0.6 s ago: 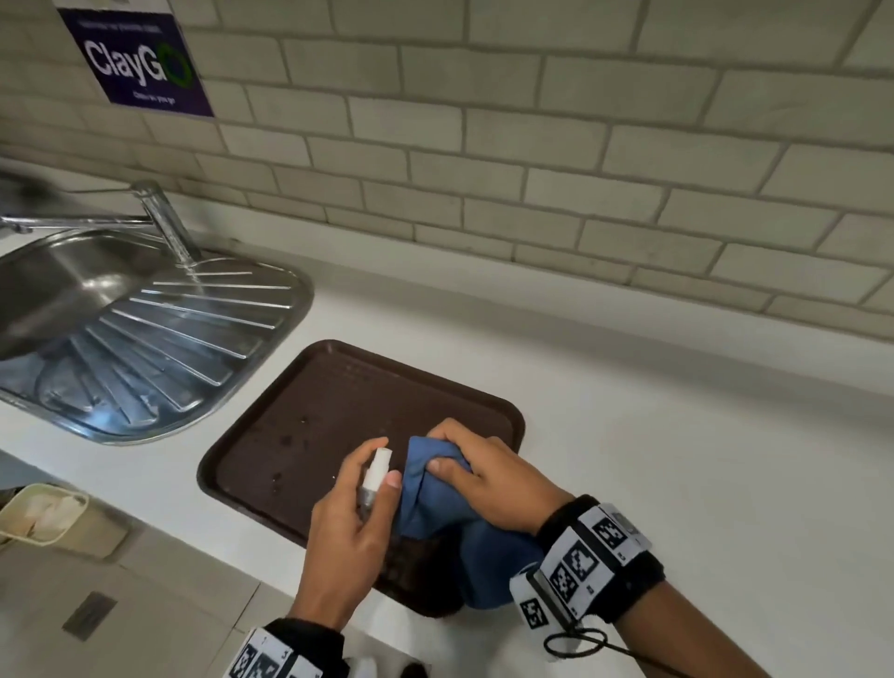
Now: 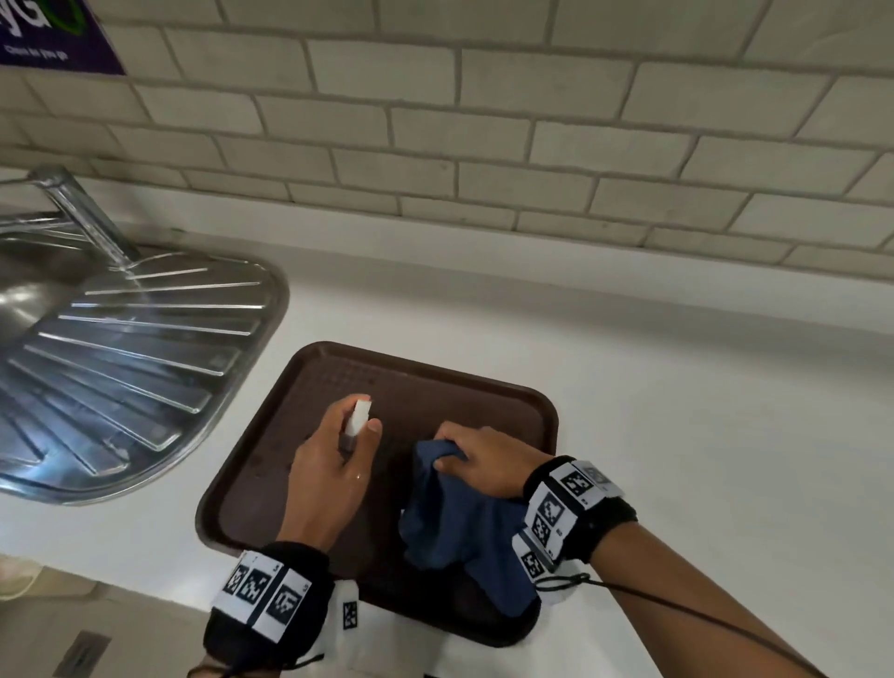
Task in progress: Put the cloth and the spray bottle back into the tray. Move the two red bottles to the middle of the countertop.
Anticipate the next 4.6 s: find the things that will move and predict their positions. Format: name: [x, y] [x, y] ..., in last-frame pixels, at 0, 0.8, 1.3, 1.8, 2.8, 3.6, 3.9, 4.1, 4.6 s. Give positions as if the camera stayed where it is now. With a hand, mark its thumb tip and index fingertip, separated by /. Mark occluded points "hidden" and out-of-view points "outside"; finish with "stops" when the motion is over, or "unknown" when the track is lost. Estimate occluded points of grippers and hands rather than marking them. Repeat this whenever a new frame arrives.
small white spray bottle: [355, 424] [347, 402] [347, 411] stops
blue cloth: [461, 524] [452, 488] [482, 478] stops
left hand: [372, 424]/[368, 402] [368, 408]/[357, 371] [442, 494]/[410, 444] unknown
right hand: [437, 461]/[441, 457] [458, 430]/[458, 402] [660, 557]/[656, 503] unknown

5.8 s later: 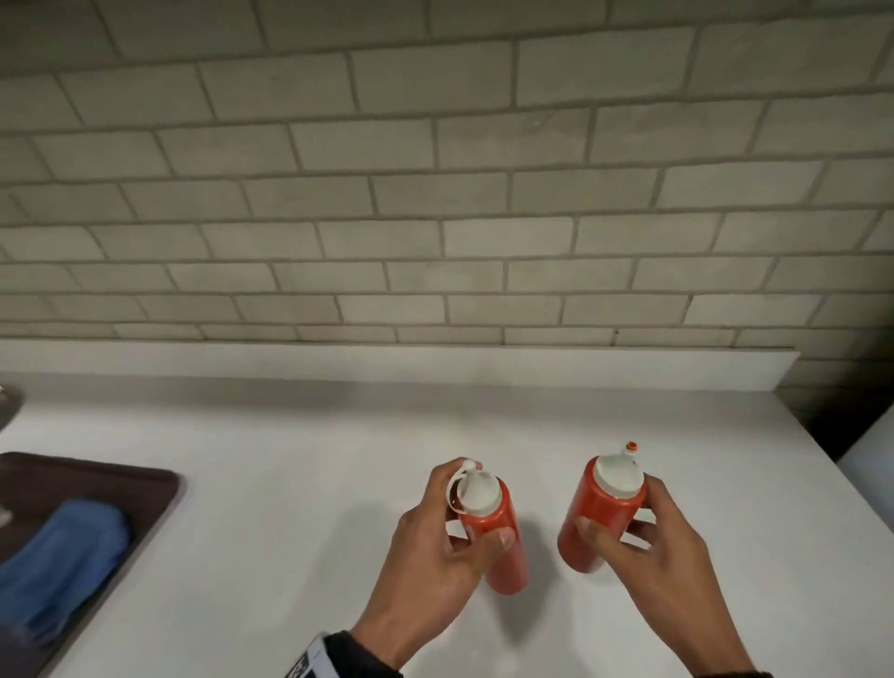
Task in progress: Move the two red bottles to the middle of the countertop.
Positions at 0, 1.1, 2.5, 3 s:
red squeeze bottle with white nozzle: [492, 534] [364, 383] [391, 366] [393, 366]
red squeeze bottle with red-tipped nozzle: [601, 512] [428, 383] [423, 366] [417, 365]
left hand: [503, 537]/[482, 472] [365, 375]/[358, 337] [389, 348]/[387, 329] [397, 346]/[388, 324]
right hand: [583, 531]/[607, 482] [408, 388]/[429, 359] [411, 358]/[431, 341] [402, 359]/[427, 346]

